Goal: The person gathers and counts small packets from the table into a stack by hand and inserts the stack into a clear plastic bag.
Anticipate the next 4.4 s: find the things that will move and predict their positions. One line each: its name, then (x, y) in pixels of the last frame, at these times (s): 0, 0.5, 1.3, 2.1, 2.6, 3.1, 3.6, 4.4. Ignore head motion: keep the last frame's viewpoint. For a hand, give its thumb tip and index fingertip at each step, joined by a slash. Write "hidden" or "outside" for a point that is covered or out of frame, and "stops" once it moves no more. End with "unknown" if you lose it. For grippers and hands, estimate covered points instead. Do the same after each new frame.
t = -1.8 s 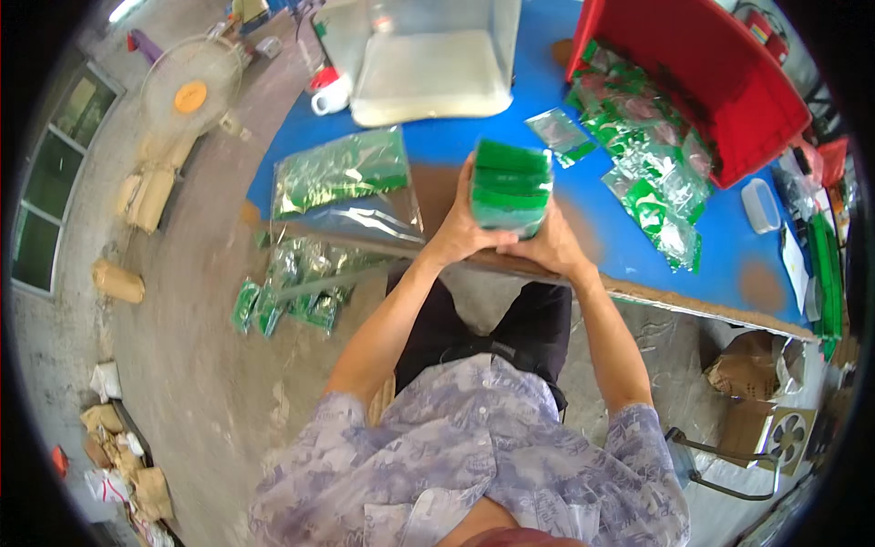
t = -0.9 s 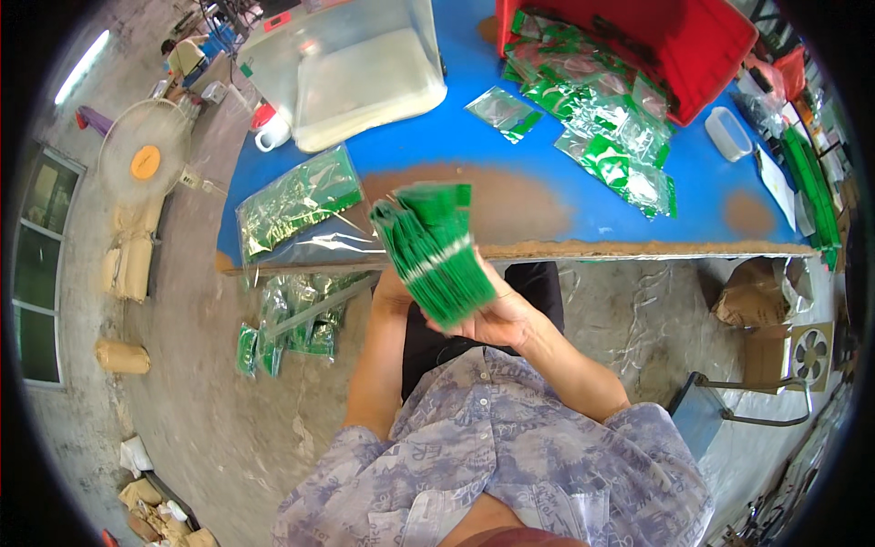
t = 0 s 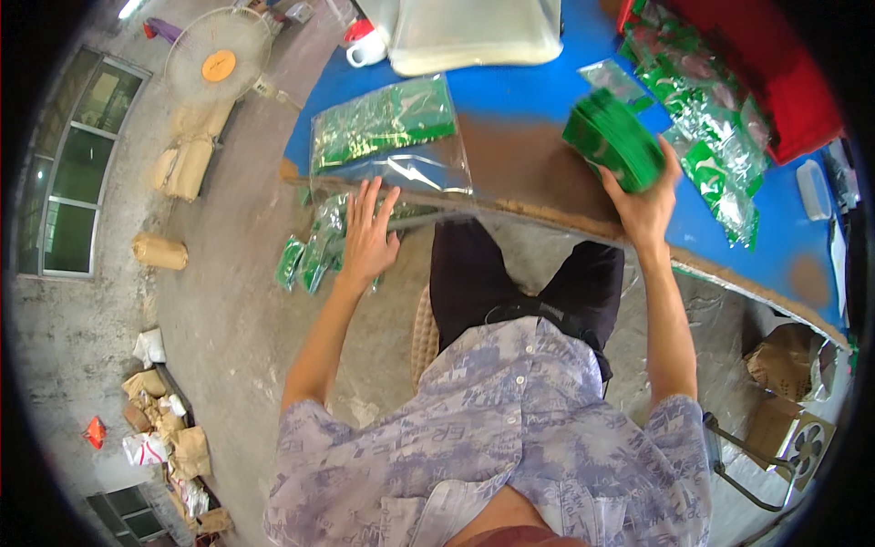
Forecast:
stack of green and clear packets: (614, 139) (614, 134) (558, 155) (472, 143) (472, 141) (485, 130) (514, 112) (449, 108)
large clear plastic bag: (388, 148) (394, 156) (465, 158) (480, 163) (495, 163) (507, 172) (523, 174) (408, 152)
left hand: (386, 227)/(390, 185) (368, 201)/(367, 189) (517, 143)/(517, 134) (371, 113)/(365, 110) (403, 115)/(418, 107) (454, 151)/(451, 108) (519, 174)/(518, 119) (512, 197)/(554, 236)
right hand: (606, 169)/(664, 137) (609, 160)/(673, 130) (562, 150)/(563, 149) (474, 134)/(508, 125) (493, 143)/(535, 128) (479, 182)/(509, 148) (631, 104)/(632, 103) (615, 239)/(613, 221)

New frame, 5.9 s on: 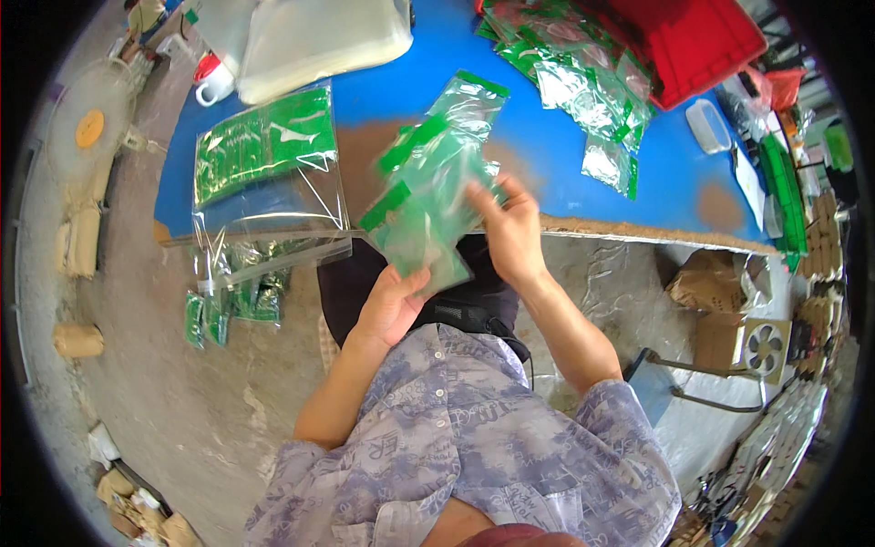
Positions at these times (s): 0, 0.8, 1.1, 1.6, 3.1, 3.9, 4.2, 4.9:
stack of green and clear packets: (417, 235) (373, 243) (390, 230) (404, 231) (393, 229) (410, 229) (390, 238) (376, 243)
left hand: (425, 270)/(430, 247) (381, 259)/(378, 241) (394, 248)/(393, 228) (408, 260)/(407, 234) (395, 262)/(392, 231) (406, 261)/(404, 232) (398, 272)/(394, 239) (381, 270)/(379, 240)
right hand: (468, 186)/(465, 176) (453, 190)/(449, 158) (429, 179)/(426, 151) (542, 145)/(553, 139) (444, 253)/(443, 235) (457, 218)/(467, 214) (455, 132)/(467, 103) (455, 180)/(458, 160)

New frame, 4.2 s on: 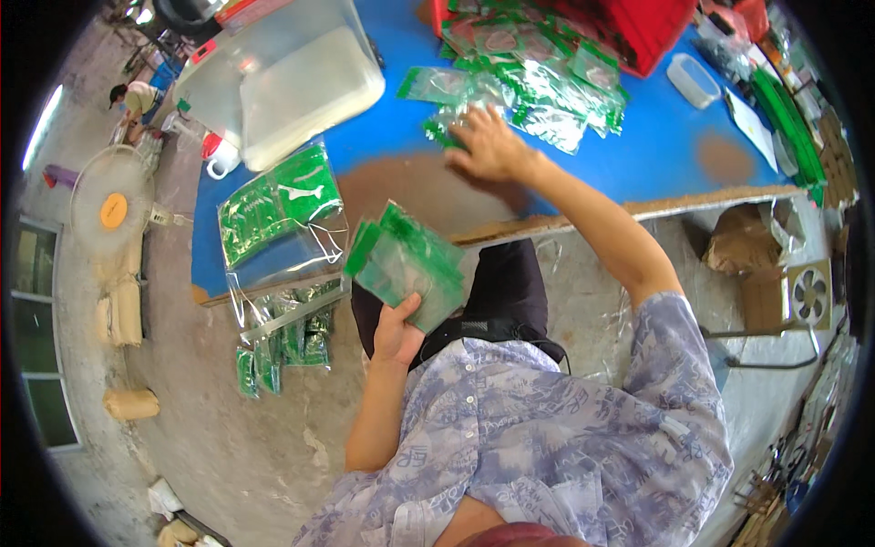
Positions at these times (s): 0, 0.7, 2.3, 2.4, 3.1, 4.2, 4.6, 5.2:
stack of green and clear packets: (406, 265) (394, 271) (417, 262) (417, 258) (401, 238) (424, 179) (388, 177) (367, 274)
heap of loose green and clear packets: (530, 75) (530, 75) (530, 75) (530, 75) (530, 75) (543, 53) (509, 73) (524, 95)
left hand: (418, 296)/(412, 265) (402, 296)/(398, 268) (402, 296)/(403, 268) (401, 295)/(403, 268) (418, 269)/(404, 236) (444, 207)/(427, 183) (410, 206)/(388, 183) (377, 301)/(372, 274)
right hand: (449, 154)/(455, 124) (457, 200)/(456, 180) (524, 163)/(541, 133) (522, 171)/(539, 138) (429, 259)/(434, 169) (540, 52)/(574, 41) (475, 126)/(495, 85) (364, 192)/(374, 181)

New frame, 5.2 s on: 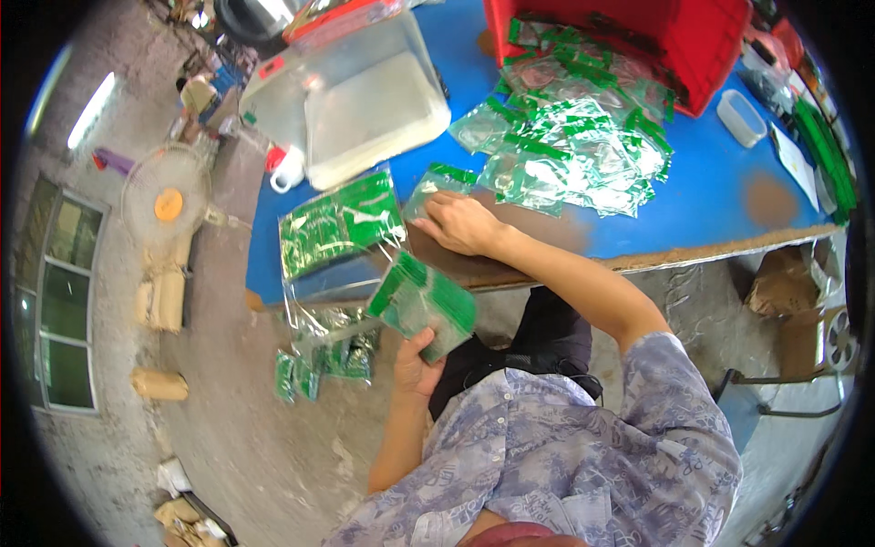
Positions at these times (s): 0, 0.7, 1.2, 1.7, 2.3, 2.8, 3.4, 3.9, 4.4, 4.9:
stack of green and clear packets: (424, 302) (435, 298) (440, 303) (464, 295) (456, 288) (446, 304) (474, 293) (466, 292) (466, 296) (459, 299)
left hand: (432, 330)/(428, 303) (447, 332)/(440, 302) (450, 330)/(445, 302) (466, 328)/(467, 301) (454, 327)/(455, 300) (440, 348)/(446, 315) (469, 331)/(473, 301) (456, 336)/(466, 307) (455, 338)/(467, 308) (446, 341)/(457, 311)
right hand: (426, 223)/(436, 213) (459, 250)/(458, 239) (484, 266)/(476, 246) (513, 284)/(505, 257) (494, 245)/(499, 218) (510, 248)/(505, 222) (538, 259)/(540, 230) (529, 256)/(534, 214) (527, 247)/(532, 213) (488, 245)/(498, 205)

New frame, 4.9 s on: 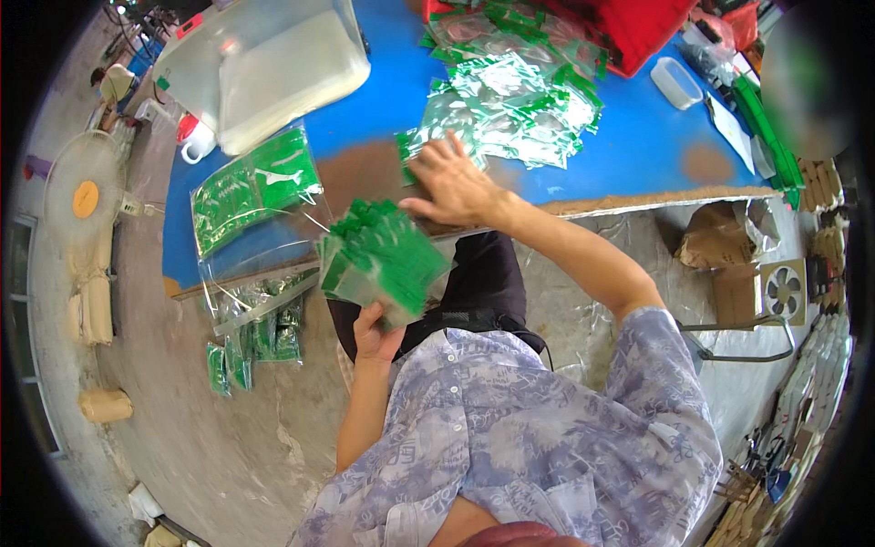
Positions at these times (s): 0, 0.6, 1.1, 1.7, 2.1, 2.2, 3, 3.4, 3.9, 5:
stack of green and clear packets: (381, 258) (376, 253) (354, 261) (395, 171) (400, 154) (387, 159) (402, 153) (401, 167) (405, 173) (444, 252)
left hand: (373, 305)/(381, 272) (375, 299)/(374, 269) (373, 298)/(372, 267) (404, 207)/(345, 143) (416, 194)/(354, 122) (409, 196)/(348, 127) (408, 195)/(343, 165) (397, 206)/(341, 146) (406, 213)/(370, 162) (268, 286)/(261, 245)
right hand: (407, 197)/(417, 156) (431, 167)/(433, 134) (378, 277)/(392, 192) (413, 214)/(425, 124) (413, 196)/(416, 125) (407, 203)/(407, 130) (398, 185)/(405, 139) (419, 194)/(429, 132) (415, 198)/(428, 132) (463, 225)/(440, 224)

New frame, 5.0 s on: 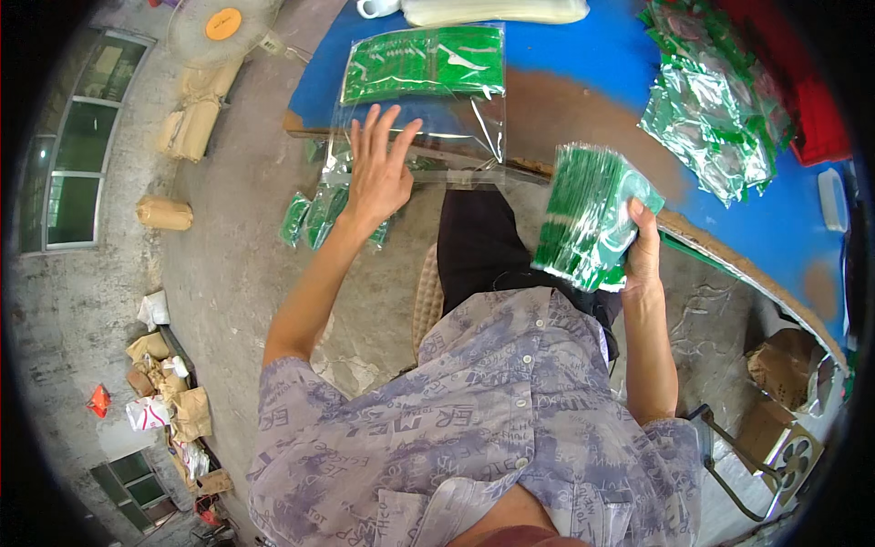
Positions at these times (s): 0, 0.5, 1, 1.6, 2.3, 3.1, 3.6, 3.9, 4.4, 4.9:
stack of green and clear packets: (468, 60) (487, 53) (535, 60) hidden hidden hidden hidden hidden hidden hidden
large clear plastic bag: (421, 103) (461, 100) (521, 116) (517, 101) (494, 113) (524, 134) (548, 129) (521, 136) (522, 129) (521, 105)
stack of green and clear packets: (595, 219) (615, 190) (551, 190) (527, 128) (486, 108) (505, 116) (510, 121) (512, 113) (528, 112) (525, 88)
left hand: (402, 160)/(418, 118) (457, 138)/(460, 127) (525, 113)/(522, 108) (543, 77)/(544, 74) (433, 68)/(433, 52) (479, 84)/(467, 59) (489, 77)/(488, 61) (482, 81)/(481, 63) (514, 114)/(514, 60) (529, 96)/(520, 46)
right hand: (628, 204)/(602, 191) (631, 181)/(628, 164) (551, 158)/(536, 160) (481, 76)/(467, 84) (531, 69)/(501, 72) (558, 81)/(564, 113) (548, 93)/(555, 117) (492, 156)/(505, 158) (495, 214)/(491, 198) (589, 236)/(590, 220)

